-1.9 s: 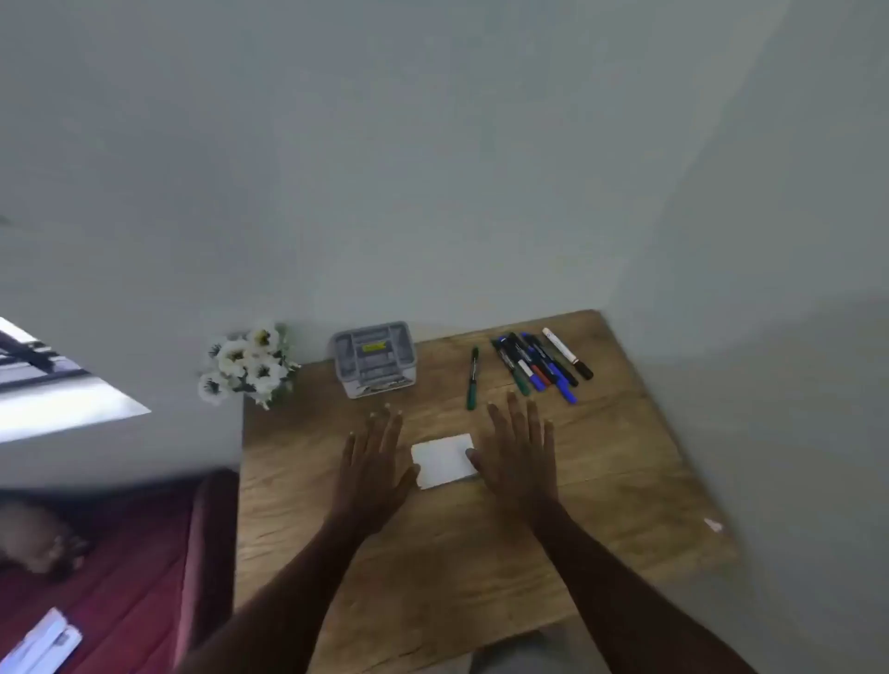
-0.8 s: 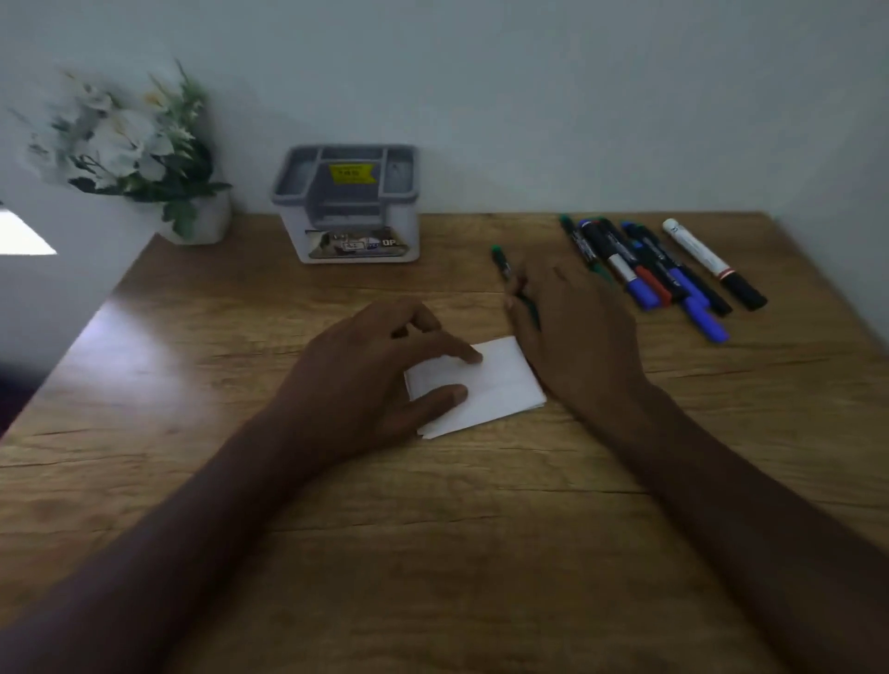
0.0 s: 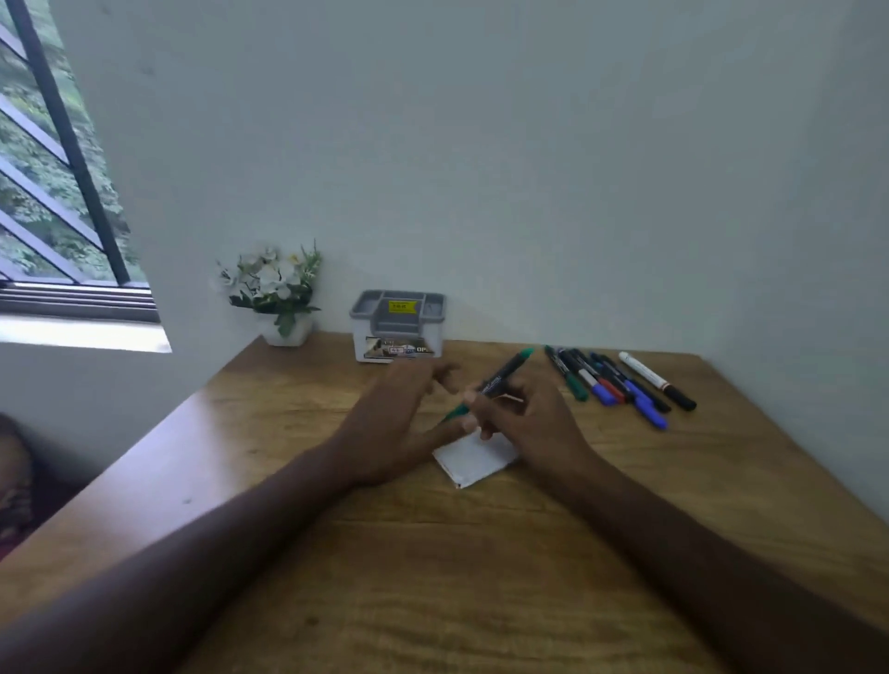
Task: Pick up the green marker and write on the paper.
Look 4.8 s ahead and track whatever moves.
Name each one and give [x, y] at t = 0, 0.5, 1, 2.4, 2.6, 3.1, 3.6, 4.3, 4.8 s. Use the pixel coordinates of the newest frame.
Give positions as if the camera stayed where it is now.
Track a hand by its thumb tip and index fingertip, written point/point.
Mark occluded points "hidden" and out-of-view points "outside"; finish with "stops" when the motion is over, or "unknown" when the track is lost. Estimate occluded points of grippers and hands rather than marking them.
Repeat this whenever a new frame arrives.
thin green marker: [490, 385] [478, 391] [510, 367] [500, 419] [502, 417] [501, 418] [505, 417] stops
green marker cap: [457, 413] [434, 394] [411, 376] hidden hidden hidden hidden hidden hidden
left hand: [473, 418]/[464, 370] [461, 397]/[479, 381] [446, 390]/[456, 360] [465, 467]/[464, 421] stops
right hand: [467, 392]/[468, 399] [460, 391]/[457, 405] [505, 356]/[484, 369] [456, 432]/[454, 431] [460, 431]/[456, 431] [459, 432]/[456, 430] [463, 430]/[459, 429] [465, 424]/[464, 424] [465, 420]/[465, 421]

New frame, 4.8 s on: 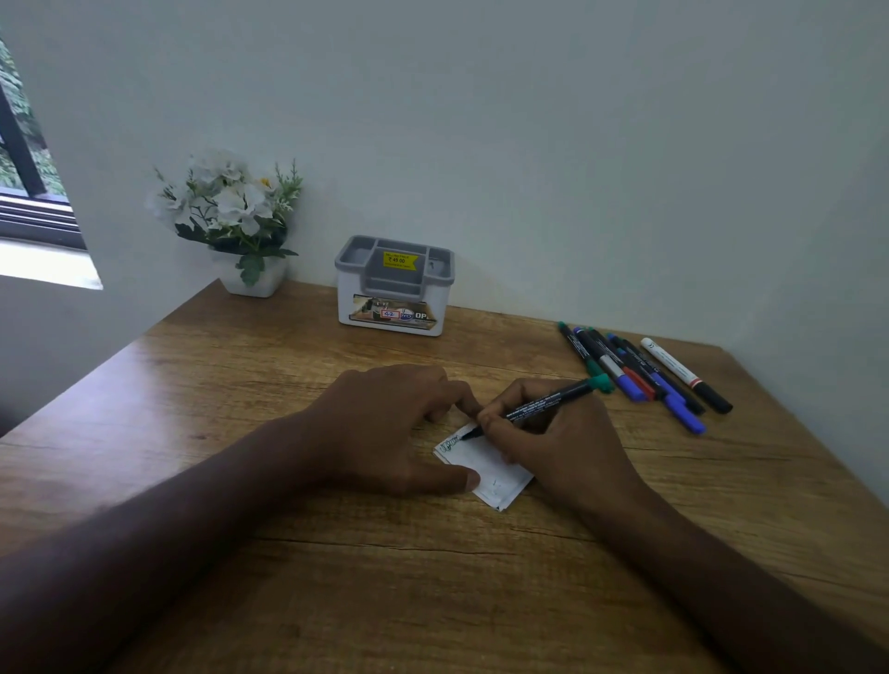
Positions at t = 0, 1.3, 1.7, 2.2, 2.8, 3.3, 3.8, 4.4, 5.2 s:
thin green marker: [535, 409] [539, 402] [540, 401] [544, 400] [547, 398] [548, 395] [550, 396] [568, 385] [615, 350]
left hand: [481, 477]/[484, 414] [482, 470]/[487, 407] [482, 471]/[486, 410] [484, 470]/[490, 416] [487, 471]/[492, 417] [486, 471]/[491, 415] [486, 471]/[493, 420] [484, 471]/[486, 407] [455, 386]/[466, 373]
right hand: [481, 415]/[482, 416] [492, 419]/[492, 417] [493, 418]/[492, 412] [496, 417]/[494, 411] [498, 415]/[498, 410] [499, 412]/[502, 408] [502, 408]/[504, 407] [520, 392]/[518, 393] [569, 342]/[572, 336]

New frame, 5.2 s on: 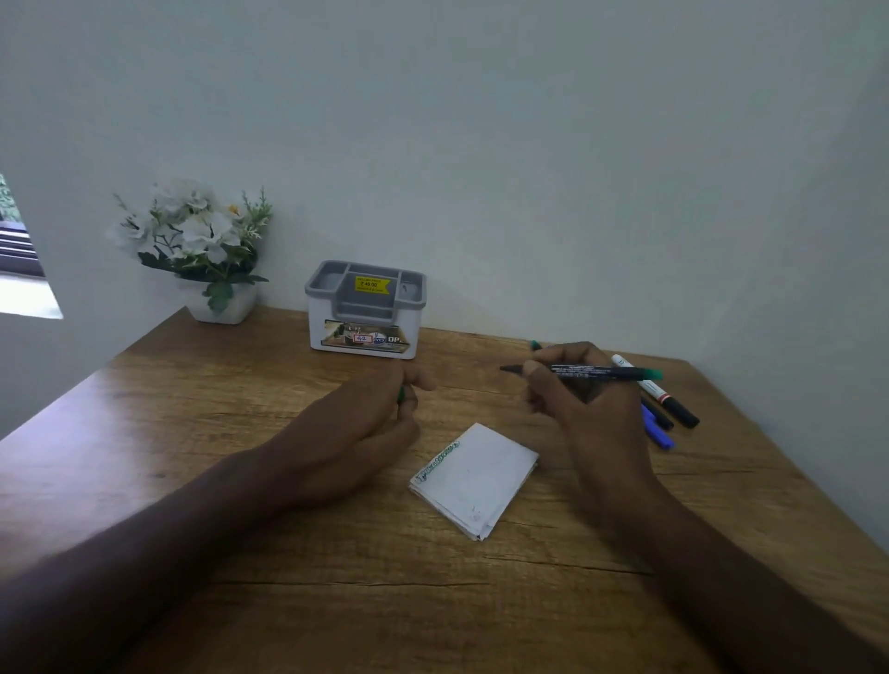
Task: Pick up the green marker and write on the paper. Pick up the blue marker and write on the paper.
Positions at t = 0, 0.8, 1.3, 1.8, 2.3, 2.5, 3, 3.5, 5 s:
thin green marker: [581, 371] [502, 400] [486, 410] [371, 268] [416, 259] [418, 276] stops
thin green marker: [556, 372] [556, 372] [556, 372] [556, 372] [556, 372] [556, 372] [556, 372] [541, 385] [483, 389]
green marker cap: [403, 395] [435, 407] [443, 417] [398, 318] hidden hidden hidden hidden hidden
green marker cap: hidden hidden [574, 396] [574, 396] [574, 396] [574, 396] [568, 404] [562, 412] hidden
left hand: [425, 412]/[436, 398] [431, 416]/[456, 389] [441, 424]/[449, 411] [396, 286]/[388, 275] [430, 255]/[410, 244] [421, 242]/[394, 216] [443, 407]/[445, 395] [432, 401]/[435, 387] [458, 398]/[456, 421]
right hand: [537, 364]/[539, 359] [483, 400]/[484, 389] [461, 412]/[472, 401] [465, 406]/[470, 405] [467, 407]/[470, 412] [474, 403]/[475, 409] [558, 370]/[541, 361] [557, 403]/[554, 400] [473, 390]/[452, 391]

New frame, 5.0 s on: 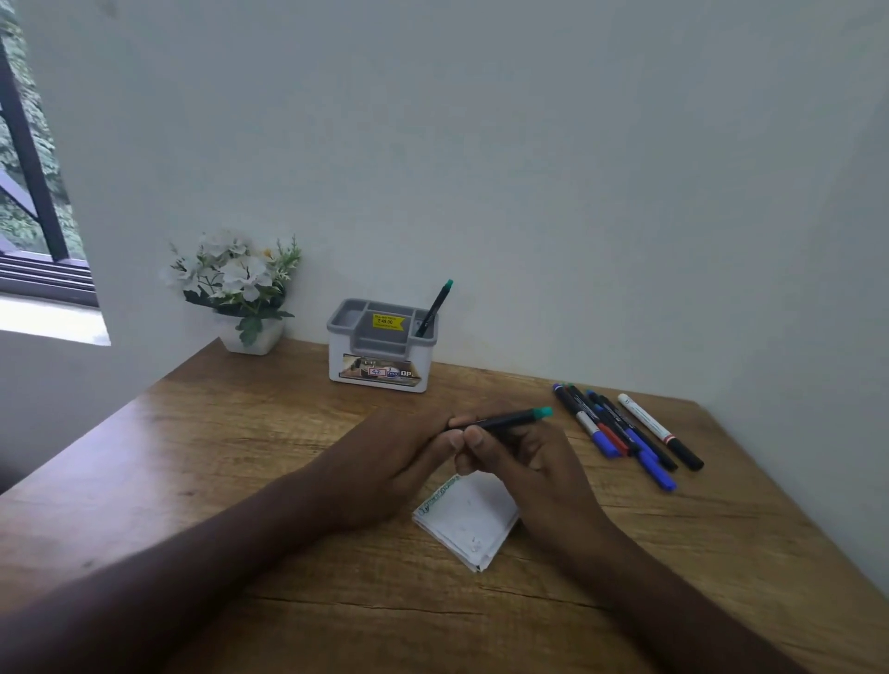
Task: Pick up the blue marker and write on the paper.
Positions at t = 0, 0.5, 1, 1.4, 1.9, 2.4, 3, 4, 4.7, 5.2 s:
thin green marker: [486, 424] [491, 429] [527, 432] [526, 447] [529, 445] [529, 444] [531, 442] [536, 442] [538, 438] [540, 435]
green marker cap: hidden [413, 442] [414, 469] stops
left hand: [461, 432]/[458, 454] [471, 460]/[412, 470] [466, 526]/[450, 479] [467, 526]/[458, 469] [466, 523]/[451, 475] [466, 523]/[451, 478] [465, 524]/[447, 485] stops
right hand: [474, 425]/[455, 425] [489, 434]/[464, 432] [487, 449]/[487, 450] [479, 463]/[477, 461] [481, 458]/[481, 459] [482, 457]/[480, 456] [484, 454]/[481, 453] [488, 453]/[485, 452] [493, 449]/[490, 448] [495, 446]/[493, 446]

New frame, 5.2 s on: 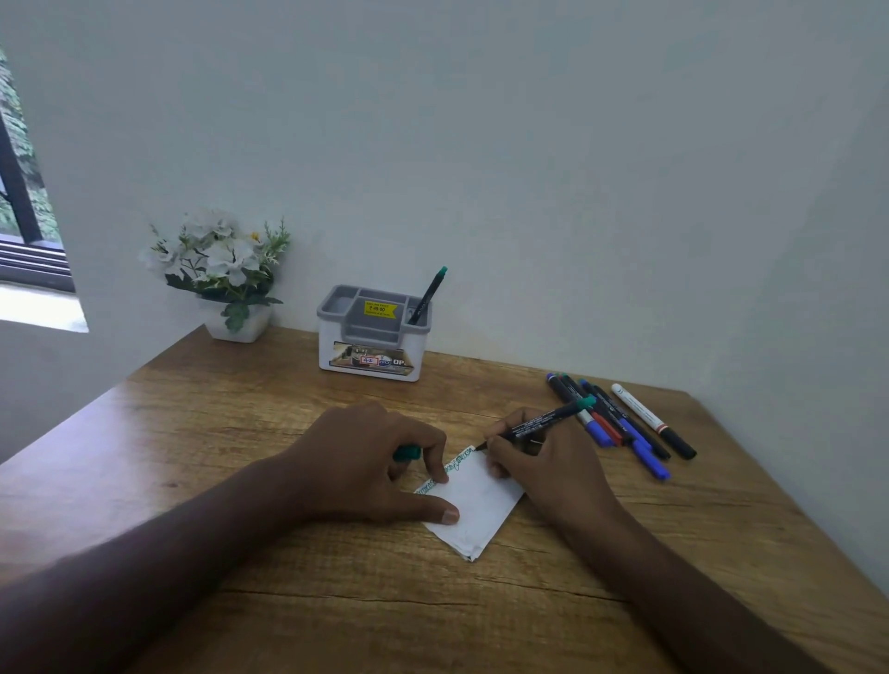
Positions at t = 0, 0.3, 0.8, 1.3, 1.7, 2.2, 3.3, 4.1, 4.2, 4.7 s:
thin green marker: [536, 424] [534, 423] [564, 408] [542, 413] [533, 414] [485, 429] [334, 215] [353, 289] stops
thick blue permanent marker: [579, 410] [579, 410] [579, 410] [579, 410] [579, 410] [579, 410] [579, 410] [565, 416] [563, 417] [555, 421]
green marker cap: [407, 453] [407, 453] [409, 423] [421, 406] [429, 421] [428, 434] hidden hidden hidden hidden
left hand: [462, 515]/[440, 475] [462, 515]/[438, 478] [452, 459]/[439, 435] [423, 417]/[430, 424] [432, 429]/[441, 421] [435, 444]/[457, 412] [352, 235]/[348, 242] [419, 421]/[416, 403] [438, 439]/[433, 425] [440, 432]/[438, 426]
right hand: [490, 435]/[488, 435] [487, 436]/[488, 435] [514, 412]/[517, 408] [515, 409]/[505, 403] [507, 414]/[502, 407] [473, 426]/[476, 410] [452, 433]/[468, 423] [531, 402]/[517, 389] [566, 403]/[545, 382] [553, 416]/[549, 405]

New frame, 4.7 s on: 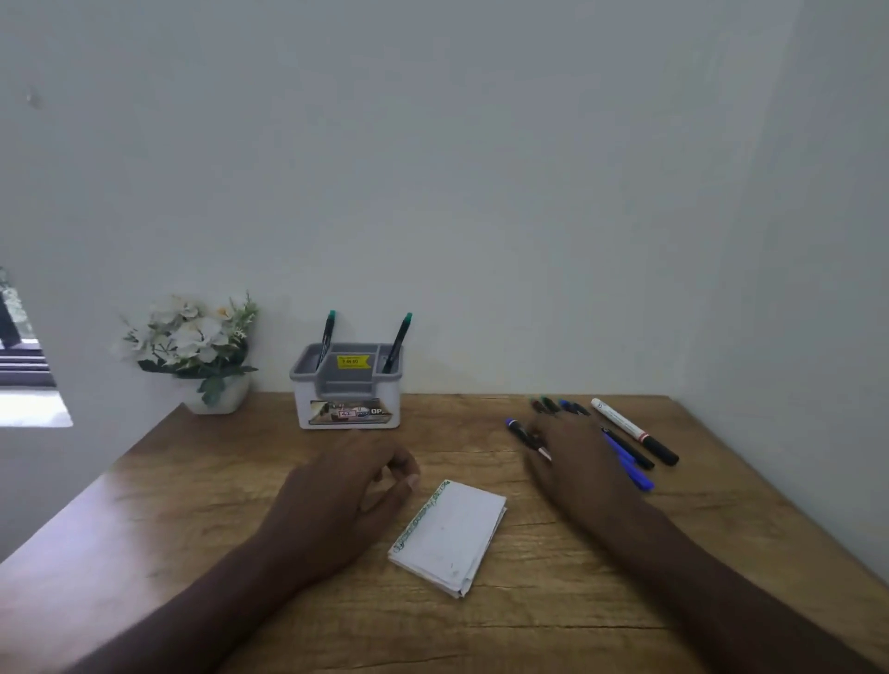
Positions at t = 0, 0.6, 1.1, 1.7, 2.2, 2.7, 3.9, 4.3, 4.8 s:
thick blue permanent marker: [536, 446] [449, 461] [427, 461] [436, 464] [502, 431] [461, 497] stops
left hand: [414, 480]/[413, 474] [429, 480]/[445, 464] [415, 467]/[418, 485] [427, 473]/[433, 466] [413, 533]/[427, 487] [396, 523]/[423, 490] [398, 534]/[422, 498] stops
right hand: [531, 442]/[527, 431] [442, 468]/[449, 442] [440, 469]/[436, 452] [447, 462]/[430, 454] [508, 408]/[489, 427] [432, 533]/[423, 525] [432, 523]/[422, 525] [430, 526]/[423, 526] [433, 519]/[426, 519]

